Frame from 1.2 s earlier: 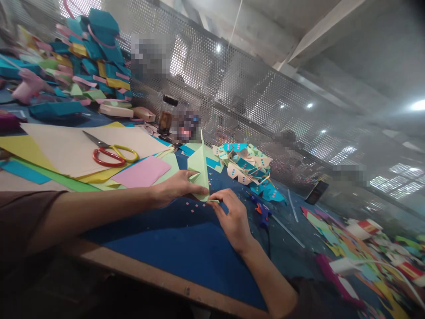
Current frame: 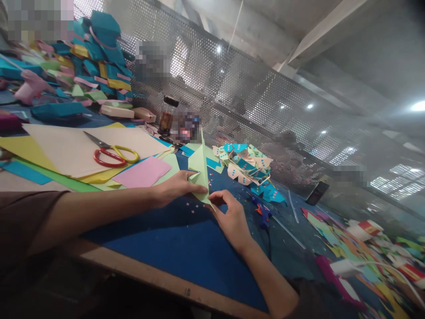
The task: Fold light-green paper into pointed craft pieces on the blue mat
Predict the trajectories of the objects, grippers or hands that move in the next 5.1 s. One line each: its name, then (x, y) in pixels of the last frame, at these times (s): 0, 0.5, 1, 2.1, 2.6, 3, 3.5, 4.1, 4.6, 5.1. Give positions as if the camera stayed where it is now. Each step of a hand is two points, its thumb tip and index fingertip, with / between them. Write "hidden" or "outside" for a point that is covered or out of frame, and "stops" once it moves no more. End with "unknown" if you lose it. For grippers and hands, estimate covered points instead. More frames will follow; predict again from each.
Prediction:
left hand: (209, 191)/(206, 188) (209, 194)/(206, 190) (209, 197)/(205, 195) (206, 197)/(202, 199) (213, 200)/(203, 202) (211, 197)/(203, 200) (211, 197)/(203, 201) (209, 197)/(203, 201) (208, 197)/(203, 200) (212, 196)/(205, 197)
right hand: (210, 203)/(209, 199) (211, 204)/(207, 203) (207, 204)/(208, 206) (207, 202)/(211, 204) (206, 204)/(210, 206) (205, 202)/(207, 208) (206, 203)/(207, 211) (204, 206)/(205, 212) (205, 204)/(204, 211) (206, 203)/(208, 212)

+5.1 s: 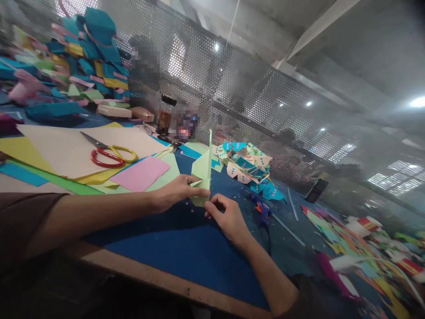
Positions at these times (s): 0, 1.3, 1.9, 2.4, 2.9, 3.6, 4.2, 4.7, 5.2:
right hand: (206, 202)/(207, 211) (200, 205)/(200, 214) (199, 208)/(199, 212) (199, 209)/(197, 213) (198, 210)/(198, 214) (201, 201)/(198, 216) (204, 198)/(203, 215) (202, 200)/(203, 216) (202, 201)/(205, 216)

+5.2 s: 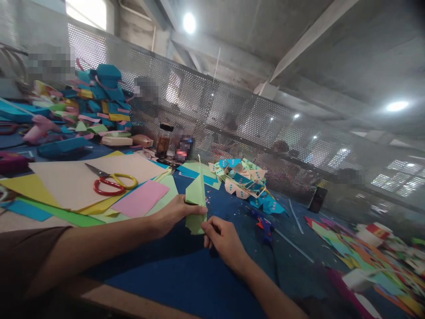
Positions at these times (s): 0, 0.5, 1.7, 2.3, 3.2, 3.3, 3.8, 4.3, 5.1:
folded light-green paper piece: (196, 202) (197, 203) (197, 203) (203, 227) stops
left hand: (208, 211)/(203, 215) (210, 213)/(202, 216) (211, 212)/(206, 215) (216, 242)/(206, 239) (214, 241)/(218, 226) (214, 241)/(216, 228) (214, 241)/(213, 226) (214, 241)/(209, 228) (214, 239)/(209, 227)
right hand: (202, 222)/(205, 238) (202, 221)/(205, 237) (203, 223)/(204, 238) (220, 207)/(219, 214) (222, 206)/(221, 211) (223, 205)/(221, 211) (223, 205)/(222, 209) (221, 207)/(223, 210) (224, 209)/(221, 210)

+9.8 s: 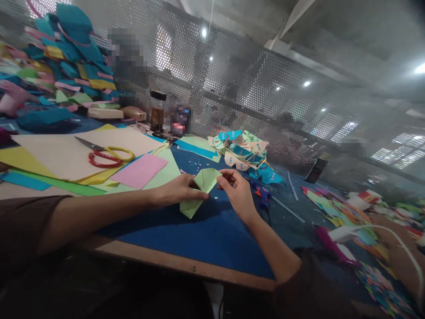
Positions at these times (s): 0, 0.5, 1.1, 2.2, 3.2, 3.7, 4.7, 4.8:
folded light-green paper piece: (200, 190) (201, 191) (200, 195) (202, 199) (200, 193) (201, 192) (201, 197) (201, 197)
left hand: (211, 197)/(203, 197) (211, 200)/(203, 200) (212, 204)/(203, 202) (211, 209)/(203, 208) (211, 204)/(203, 202) (211, 203)/(205, 202) (212, 208)/(204, 204) (212, 208)/(204, 204)
right hand: (218, 177)/(219, 174) (220, 175)/(219, 182) (220, 176)/(220, 184) (220, 178)/(222, 187) (219, 175)/(221, 189) (215, 178)/(219, 190) (220, 175)/(220, 194) (220, 174)/(221, 193)

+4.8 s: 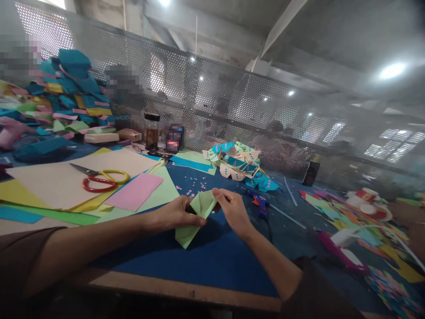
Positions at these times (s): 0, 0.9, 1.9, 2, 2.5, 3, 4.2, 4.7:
folded light-green paper piece: (197, 214) (197, 212) (197, 210) (198, 210) (197, 213) (198, 209) (203, 197) (207, 193)
left hand: (209, 224)/(201, 220) (208, 222)/(201, 220) (207, 219)/(203, 219) (207, 218)/(203, 218) (209, 222)/(208, 219) (209, 218)/(208, 217) (208, 210)/(201, 209) (208, 209)/(201, 211)
right hand: (214, 189)/(217, 208) (215, 188)/(219, 204) (208, 195)/(214, 206) (207, 196)/(215, 207) (204, 199)/(204, 207) (202, 201)/(203, 204) (205, 199)/(207, 205) (208, 196)/(210, 205)

